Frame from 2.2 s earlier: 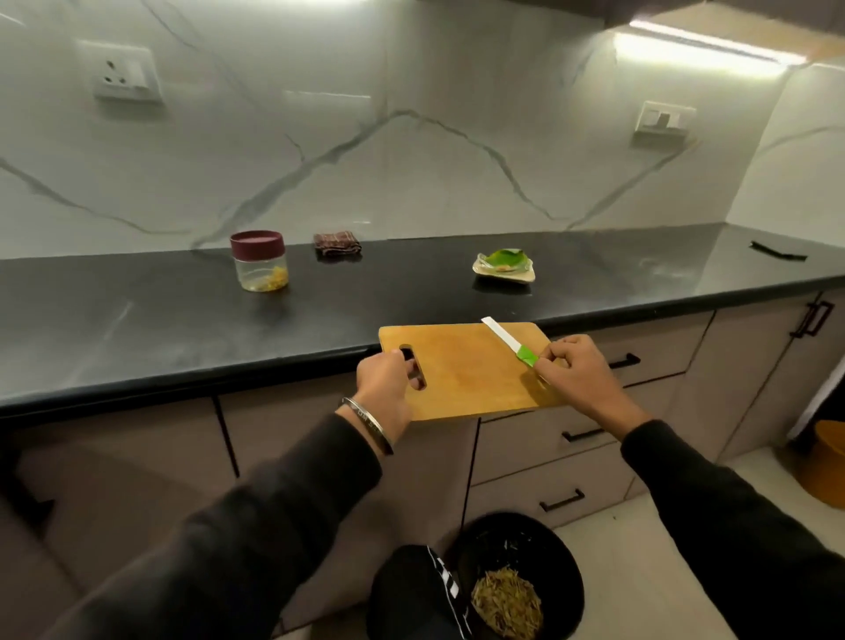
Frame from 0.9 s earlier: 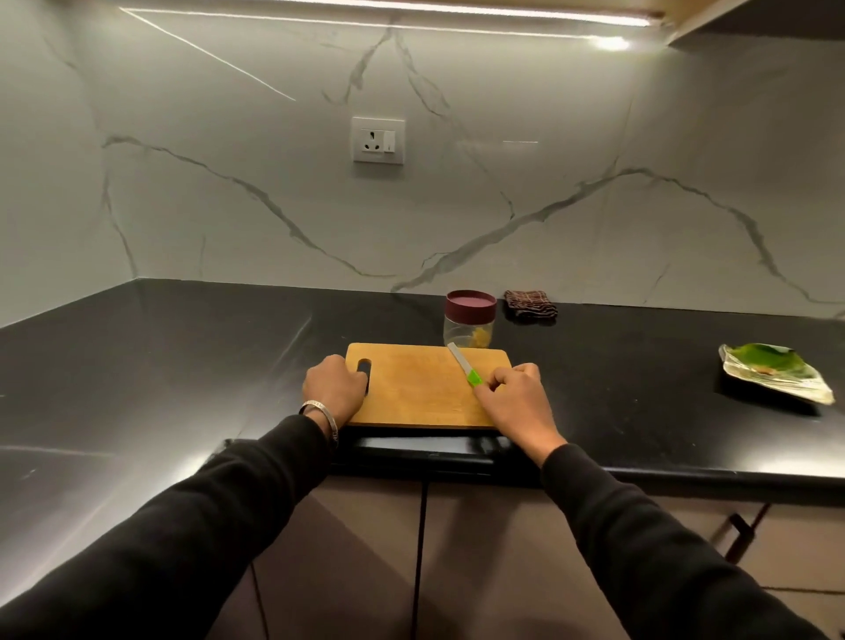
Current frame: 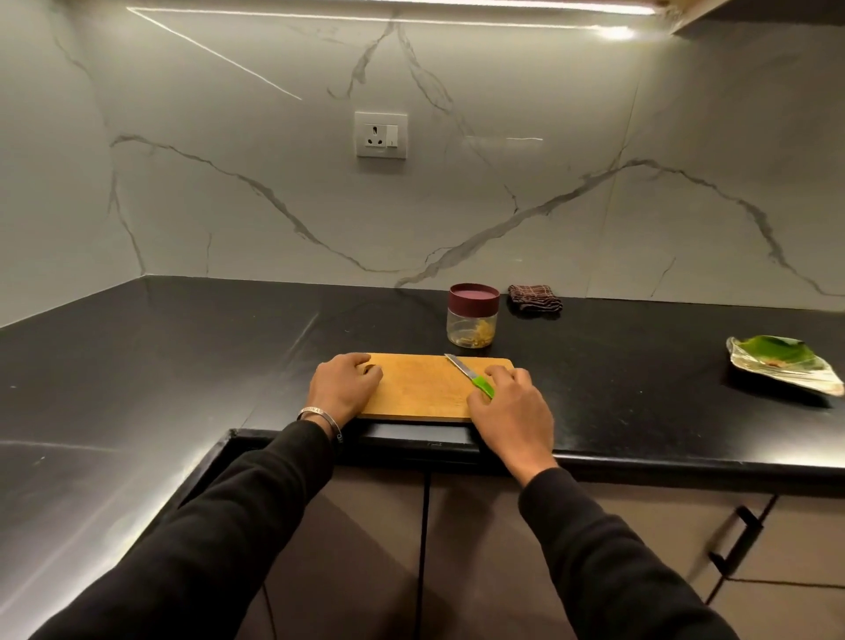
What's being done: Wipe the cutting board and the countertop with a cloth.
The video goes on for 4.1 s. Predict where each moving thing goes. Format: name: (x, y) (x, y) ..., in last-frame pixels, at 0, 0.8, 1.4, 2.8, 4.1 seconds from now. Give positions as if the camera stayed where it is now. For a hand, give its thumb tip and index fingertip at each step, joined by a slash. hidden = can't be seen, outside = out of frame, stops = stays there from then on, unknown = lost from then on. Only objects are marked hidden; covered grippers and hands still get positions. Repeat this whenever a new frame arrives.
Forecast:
wooden cutting board: (425, 387) (433, 385) (420, 354) stops
brown checked cloth: (535, 298) (535, 298) (535, 298) (533, 295) (549, 308)
left hand: (377, 364)/(367, 353) (404, 379)/(378, 358) (407, 383)/(377, 366) (548, 294)/(527, 281) (556, 274)/(560, 281)
right hand: (476, 388)/(487, 372) (470, 391)/(484, 377) (469, 389)/(486, 371) (550, 295)/(552, 282) (562, 289)/(561, 294)

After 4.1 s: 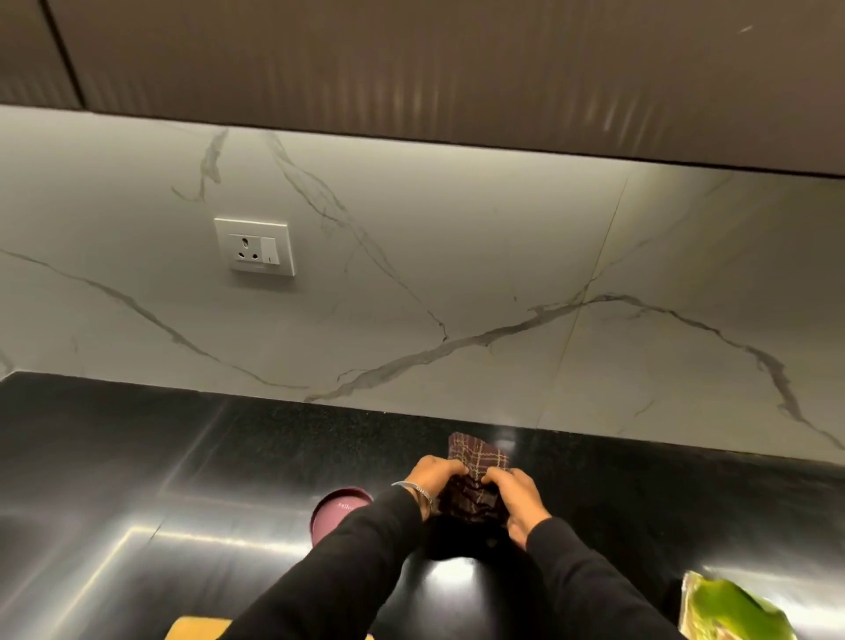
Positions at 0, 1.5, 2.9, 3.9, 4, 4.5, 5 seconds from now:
green-handled knife: hidden outside (338, 525) stops
brown checked cloth: (474, 475) outside outside outside outside outside outside
left hand: (468, 476)/(474, 483) outside outside outside outside outside outside
right hand: (483, 478)/(484, 478) outside outside outside outside outside outside

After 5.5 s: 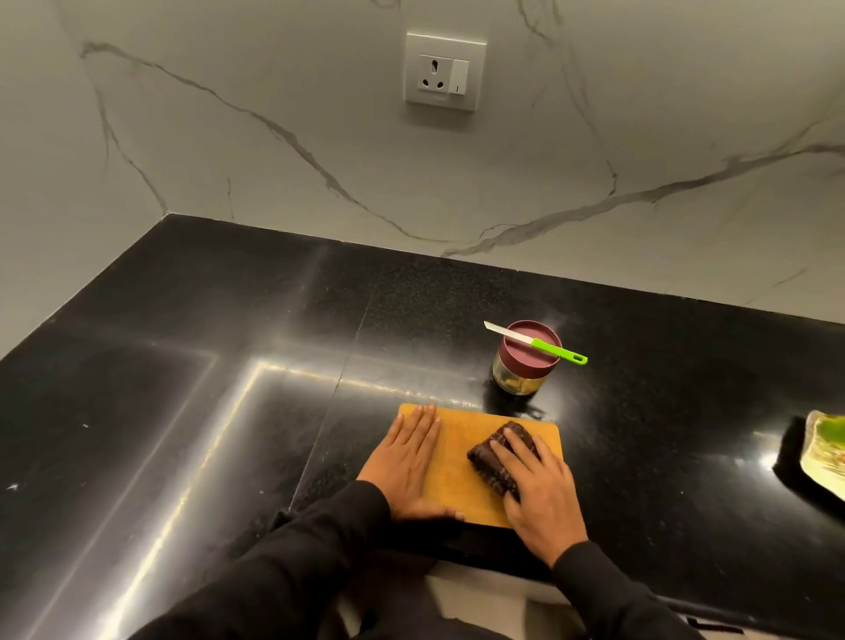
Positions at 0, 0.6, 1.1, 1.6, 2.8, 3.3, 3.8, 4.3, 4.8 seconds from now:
brown checked cloth: (503, 458) (515, 427) (507, 446) (527, 472) (477, 437) (498, 492) (533, 446) (434, 454) (529, 474)
left hand: (461, 513)/(435, 413) (463, 512)/(432, 414) (468, 513)/(440, 416) (471, 513)/(439, 414) (468, 510)/(436, 412) (469, 517)/(442, 417) (433, 518)/(403, 417) (432, 515)/(392, 411) (431, 517)/(425, 442)
right hand: (510, 495)/(498, 441) (495, 446)/(500, 404) (495, 481)/(492, 430) (514, 511)/(505, 456) (484, 460)/(458, 412) (509, 531)/(470, 485) (530, 468)/(529, 423) (439, 487)/(404, 451) (542, 507)/(511, 468)

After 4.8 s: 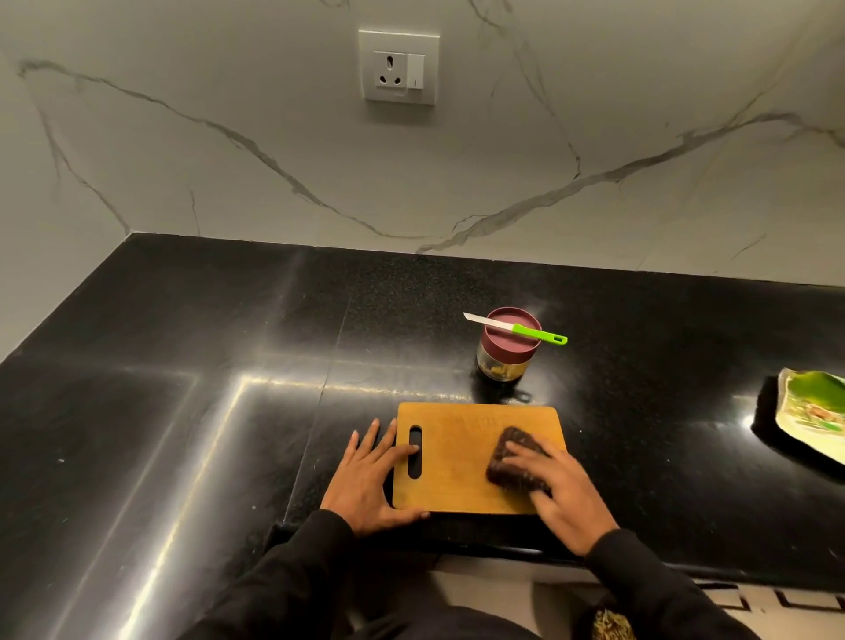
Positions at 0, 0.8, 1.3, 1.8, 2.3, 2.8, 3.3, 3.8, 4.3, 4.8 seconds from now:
wooden cutting board: (482, 457) (482, 457) (465, 451) (403, 457) (398, 457) (384, 455) stops
brown checked cloth: (520, 459) (571, 448) (591, 460) (591, 460) (591, 460) (573, 452) (548, 450) (546, 479) (559, 483) (548, 469)
left hand: (429, 513)/(416, 440) (415, 503)/(397, 442) (381, 428)/(373, 410) (328, 433)/(317, 416) (328, 429)/(316, 415) (507, 488)/(485, 424) (497, 503)/(474, 450) (492, 464)/(488, 436) (510, 451)/(512, 411) (492, 435)/(500, 409)
right hand: (537, 491)/(502, 456) (547, 468)/(559, 427) (497, 421)/(516, 391) (446, 440)/(456, 410) (451, 439)/(458, 411) (540, 476)/(545, 418) (521, 479)/(518, 438) (523, 520)/(520, 472) (532, 517)/(531, 469) (517, 498)/(517, 460)

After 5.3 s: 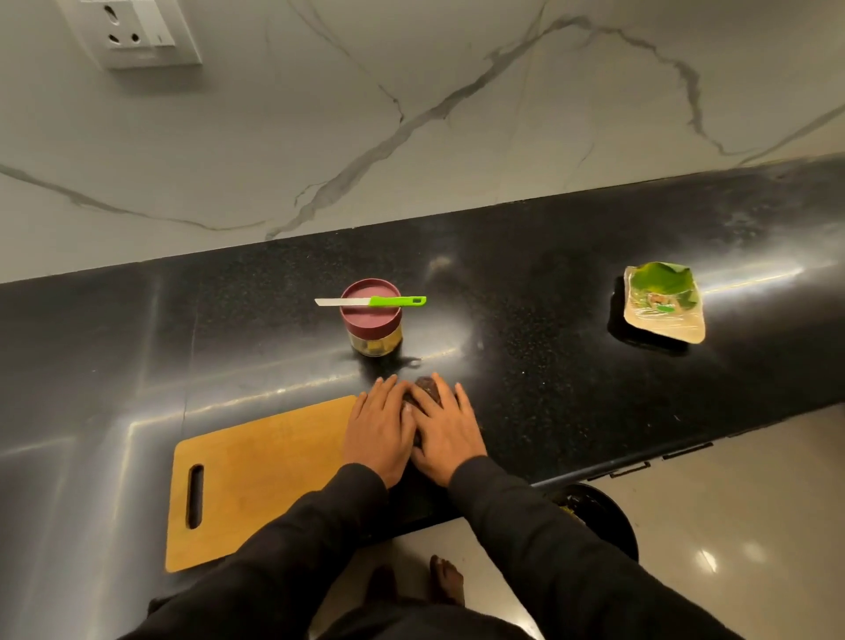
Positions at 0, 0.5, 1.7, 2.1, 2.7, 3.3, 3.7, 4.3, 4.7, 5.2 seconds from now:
brown checked cloth: (429, 400) (537, 398) (558, 418) (488, 357) (450, 292) (421, 236) (471, 221) (484, 284) (532, 300) (508, 334)
left hand: (407, 405)/(404, 380) (466, 407)/(460, 376) (506, 371)/(493, 345) (460, 343)/(447, 319) (430, 295)/(417, 275) (425, 251)/(409, 233) (456, 229)/(444, 215) (450, 266)/(444, 252) (451, 296)/(446, 282) (478, 317)/(472, 299)
right hand: (403, 432)/(402, 397) (507, 415)/(523, 384) (535, 443)/(530, 407) (451, 391)/(449, 355) (411, 314)/(408, 288) (397, 251)/(393, 245) (449, 232)/(449, 222) (453, 308)/(450, 285) (512, 314)/(509, 295) (474, 351)/(479, 328)

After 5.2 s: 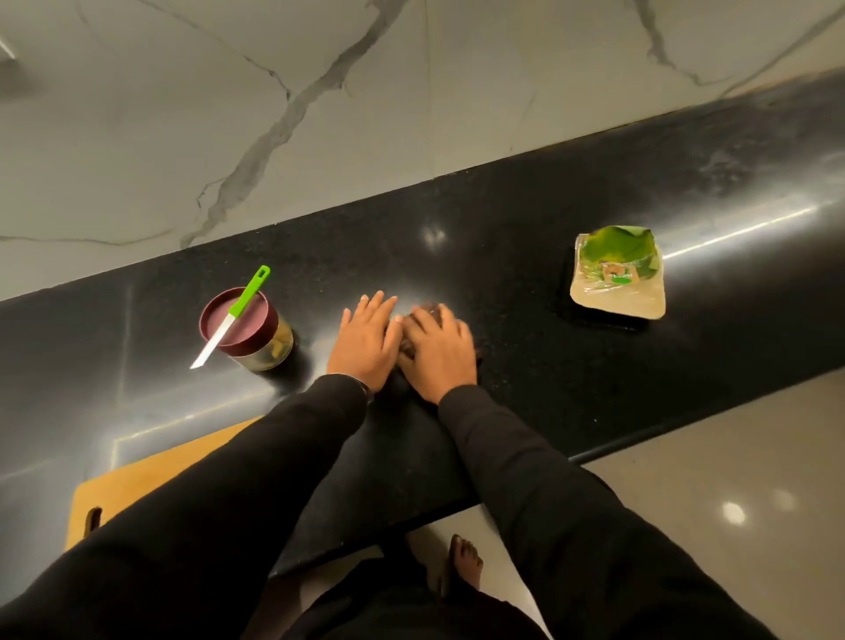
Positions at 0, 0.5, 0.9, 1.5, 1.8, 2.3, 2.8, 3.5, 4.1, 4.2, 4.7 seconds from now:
green-handled knife: (231, 317) (231, 317) (231, 317) (231, 317) (231, 317) (231, 317) (163, 320) (202, 301) stops
brown checked cloth: (429, 333) (625, 418) (527, 396) (386, 389) (419, 319) (371, 364) (272, 332) (371, 357) (456, 358) (493, 390) (638, 437)
clear jar with maroon lid: (247, 329) (247, 329) (247, 329) (247, 329) (247, 329) (240, 319) (173, 328) (219, 313) stops
left hand: (395, 317)/(392, 295) (562, 388)/(564, 355) (495, 366)/(494, 338) (334, 382)/(322, 360) (294, 389)/(264, 376) (279, 334)/(216, 312) (220, 338)/(145, 325) (261, 350)/(193, 348) (411, 365)/(409, 327) (448, 381)/(449, 341) (476, 393)/(484, 364)
right hand: (400, 352)/(407, 326) (586, 414)/(615, 390) (497, 414)/(506, 378) (371, 415)/(364, 389) (399, 335)/(406, 312) (360, 398)/(354, 365) (261, 367)/(246, 336) (357, 384)/(363, 352) (426, 374)/(449, 344) (461, 403)/(486, 374) (624, 437)/(643, 431)

